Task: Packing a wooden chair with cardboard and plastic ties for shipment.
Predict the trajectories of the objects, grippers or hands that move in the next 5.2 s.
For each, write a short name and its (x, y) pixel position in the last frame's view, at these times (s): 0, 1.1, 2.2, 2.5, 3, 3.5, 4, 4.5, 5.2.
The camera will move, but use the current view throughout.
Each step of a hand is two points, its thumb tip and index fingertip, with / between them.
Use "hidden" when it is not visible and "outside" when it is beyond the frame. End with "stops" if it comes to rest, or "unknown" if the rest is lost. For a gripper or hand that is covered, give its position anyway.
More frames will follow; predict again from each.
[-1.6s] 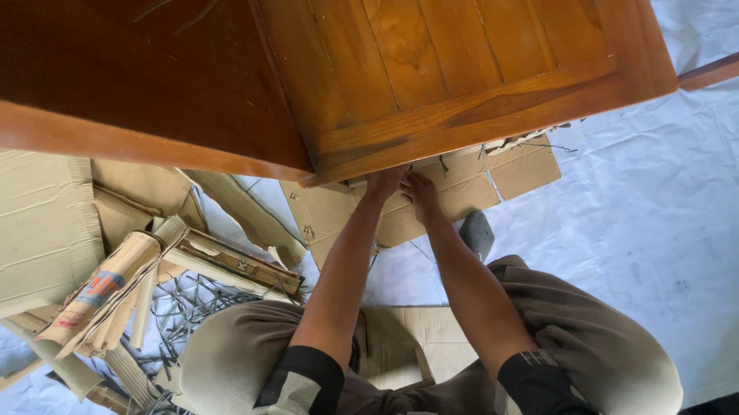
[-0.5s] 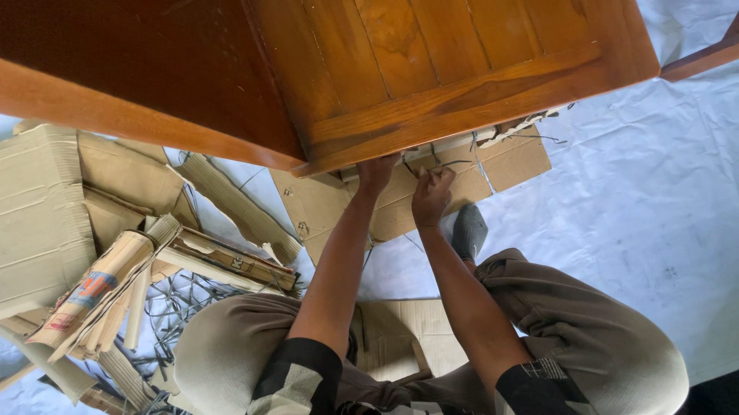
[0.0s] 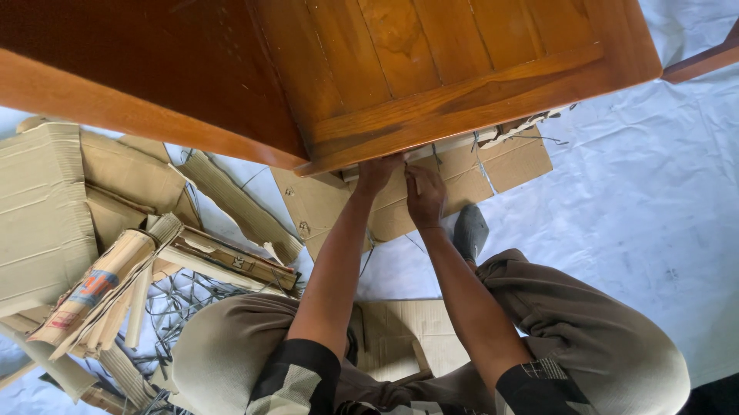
left hand: (404, 157)/(400, 153) (405, 160)/(402, 157) (389, 147)/(386, 147) (382, 148)/(386, 142) (390, 155)/(398, 151) (398, 163)/(395, 160) (397, 154)/(394, 158) stops

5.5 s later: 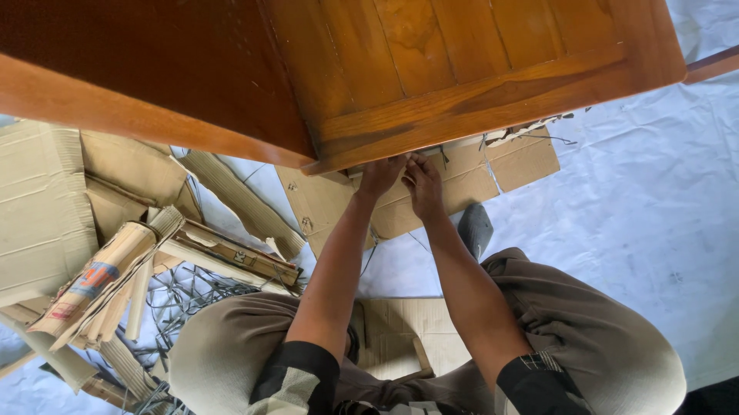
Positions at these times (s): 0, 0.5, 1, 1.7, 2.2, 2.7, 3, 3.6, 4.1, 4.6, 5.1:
dark gray plastic tie: hidden hidden hidden hidden hidden hidden hidden hidden (279, 264) (300, 232) (347, 226)
left hand: (396, 153)/(402, 153) (393, 152)/(402, 146) (398, 150)/(403, 146) (396, 144)/(400, 146) (397, 150)/(388, 139) (383, 206)/(381, 181) (347, 236)/(343, 222) (288, 271)/(284, 270) (282, 268)/(282, 262) (303, 230)/(293, 222) (331, 204)/(328, 205)
right hand: (407, 160)/(407, 158) (409, 163)/(411, 166) (413, 177)/(415, 178) (417, 184)/(418, 184) (419, 193)/(418, 192) (411, 213)/(412, 215) (385, 230)/(385, 228) (336, 248)/(338, 242) (337, 251)/(338, 246) (313, 237)/(310, 237) (352, 234)/(355, 239)

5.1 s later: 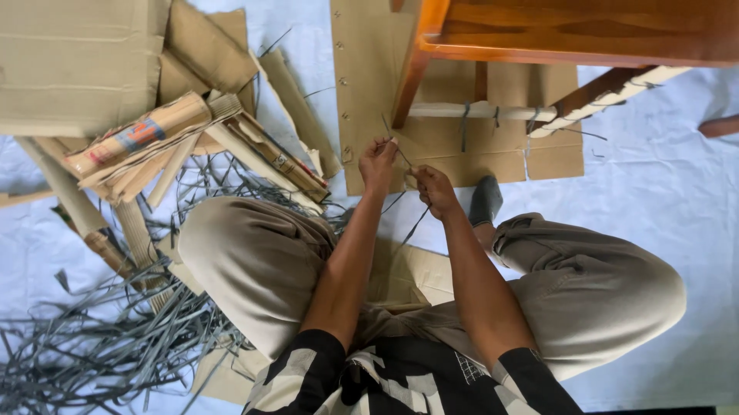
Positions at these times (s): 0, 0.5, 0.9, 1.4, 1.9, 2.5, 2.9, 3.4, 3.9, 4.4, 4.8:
dark gray plastic tie: (406, 163) (439, 164) (444, 179) (429, 161) (430, 139) (432, 111) (426, 112) (432, 115) (435, 105) (437, 114) (435, 114)
left hand: (395, 140)/(391, 141) (434, 148)/(431, 144) (433, 133)/(442, 112) (431, 132)/(430, 121) (428, 128)/(428, 123) (428, 107)/(431, 98) (428, 115)/(431, 110) (435, 120)/(436, 117) (436, 117)/(434, 108) stops
right hand: (412, 167)/(412, 174) (441, 173)/(442, 178) (446, 180)/(444, 187) (439, 134)/(435, 136) (435, 126)/(429, 129) (427, 137)/(424, 133) (428, 125)/(425, 126) (433, 95)/(436, 111) (468, 87)/(448, 95) (424, 118)/(431, 120) (427, 119)/(430, 126)

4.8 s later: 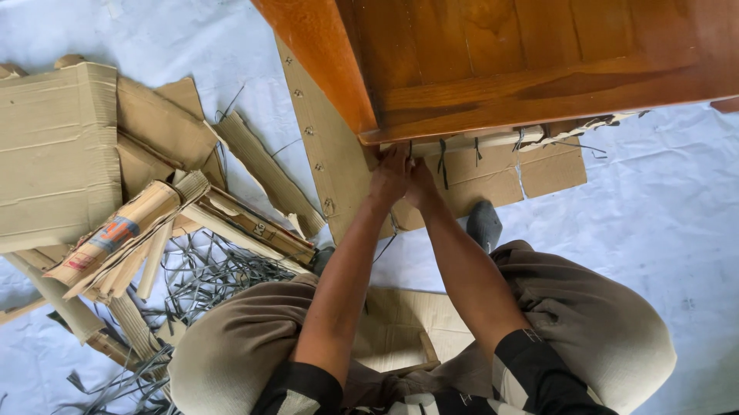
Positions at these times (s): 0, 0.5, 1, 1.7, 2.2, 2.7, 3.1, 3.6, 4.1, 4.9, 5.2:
dark gray plastic tie: (410, 152) (409, 153) (403, 161) (396, 162) (397, 158) (399, 153) (408, 149) stops
left hand: (416, 159)/(408, 149) (415, 160)/(409, 153) (403, 178)/(403, 173) (399, 180)/(400, 181) (402, 182)/(403, 178) (396, 174)/(397, 172) (413, 150)/(411, 148) (397, 155)/(407, 143) (397, 151)/(406, 140) (405, 155)/(405, 145) (406, 150)/(404, 139)
right hand: (403, 159)/(408, 163) (408, 160)/(407, 170) (406, 181)/(403, 181) (399, 192)/(394, 194) (397, 160)/(399, 157) (404, 162)/(402, 153) (406, 158)/(404, 162) (410, 153)/(409, 158) stops

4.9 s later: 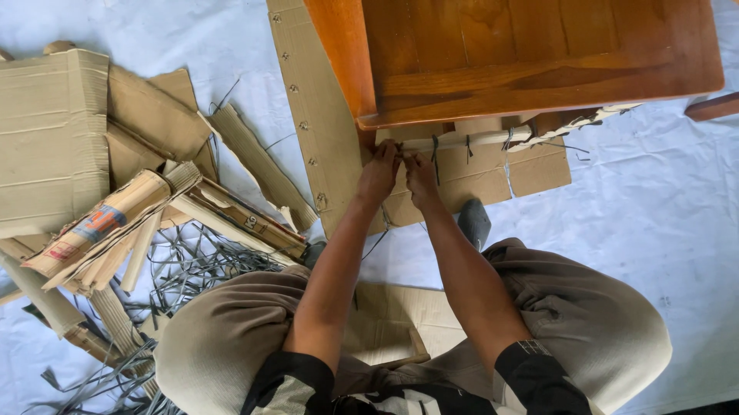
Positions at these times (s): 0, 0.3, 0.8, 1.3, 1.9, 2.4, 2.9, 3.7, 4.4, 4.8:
left hand: (399, 158)/(399, 147) (399, 152)/(398, 142) (390, 144)/(391, 142) (384, 143)/(386, 143) (395, 152)/(396, 149) (389, 158)/(395, 139) stops
right hand: (407, 153)/(403, 161) (404, 153)/(404, 157) (403, 164)/(401, 167) (397, 167)/(392, 173) (398, 153)/(393, 146) (399, 151)/(392, 154) (397, 147)/(401, 152) (394, 156)/(392, 153) stops

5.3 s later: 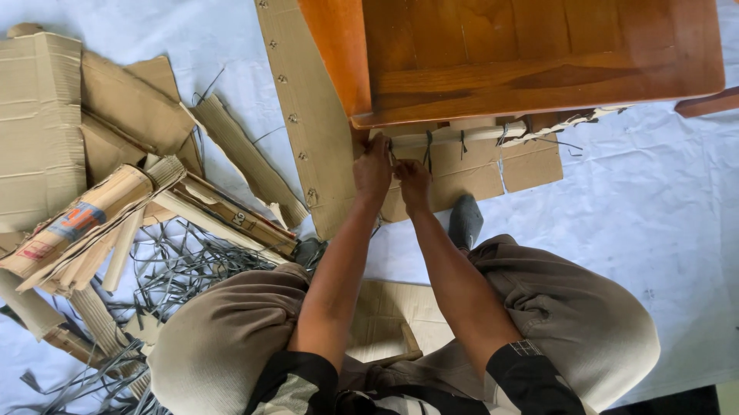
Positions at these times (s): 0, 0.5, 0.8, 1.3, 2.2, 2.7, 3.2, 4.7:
wooden chair: (508, 48) (508, 48) (508, 48) (508, 48) (508, 48) (508, 48) (516, 27) (517, 36)
large stapled cardboard sheet: (404, 129) (404, 129) (404, 129) (404, 129) (404, 129) (404, 129) (335, 101) (335, 110)
left hand: (387, 147)/(386, 136) (384, 147)/(380, 142) (382, 144)/(382, 141) (386, 150)/(385, 129) (356, 119)/(358, 119) (321, 57)/(335, 60) (327, 195)/(314, 195) (328, 213)/(325, 208)
right hand: (395, 162)/(397, 164) (393, 177)/(392, 177) (393, 186)/(389, 185) (392, 187)/(390, 184) (455, 113)/(448, 115) (484, 50)/(484, 59) (380, 84)/(383, 49) (349, 89)/(377, 89)

